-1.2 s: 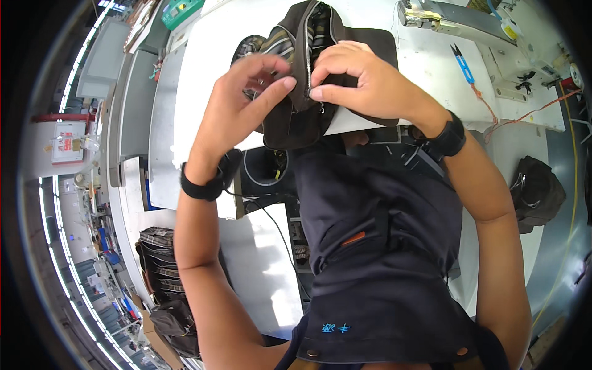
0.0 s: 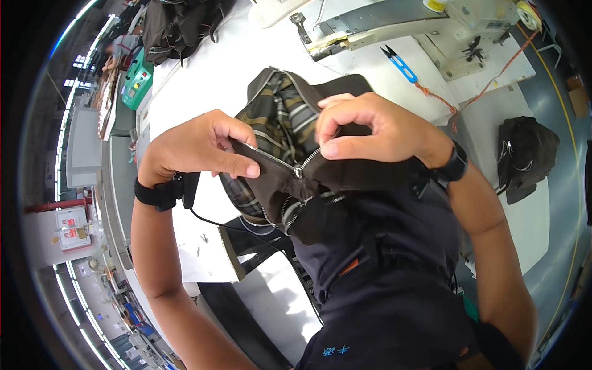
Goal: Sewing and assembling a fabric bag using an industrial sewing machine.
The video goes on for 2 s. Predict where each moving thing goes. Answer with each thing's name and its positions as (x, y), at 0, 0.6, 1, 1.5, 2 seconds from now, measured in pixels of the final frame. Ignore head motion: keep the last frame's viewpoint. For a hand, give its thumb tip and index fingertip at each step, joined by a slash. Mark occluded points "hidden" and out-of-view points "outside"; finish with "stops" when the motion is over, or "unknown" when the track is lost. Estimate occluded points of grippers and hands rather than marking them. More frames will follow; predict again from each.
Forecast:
dark brown zippered fabric bag with plaid lining: (301, 166) (313, 85) (317, 83) (339, 83) (352, 74)
left hand: (258, 173)/(251, 165) (297, 39)/(294, 17) (284, 36)/(283, 16) (303, 82)/(313, 55) (318, 84)/(318, 49)
right hand: (323, 159)/(322, 151) (343, 46)/(350, 47) (332, 35)/(339, 34) (346, 39)/(352, 33) (336, 24)/(346, 27)

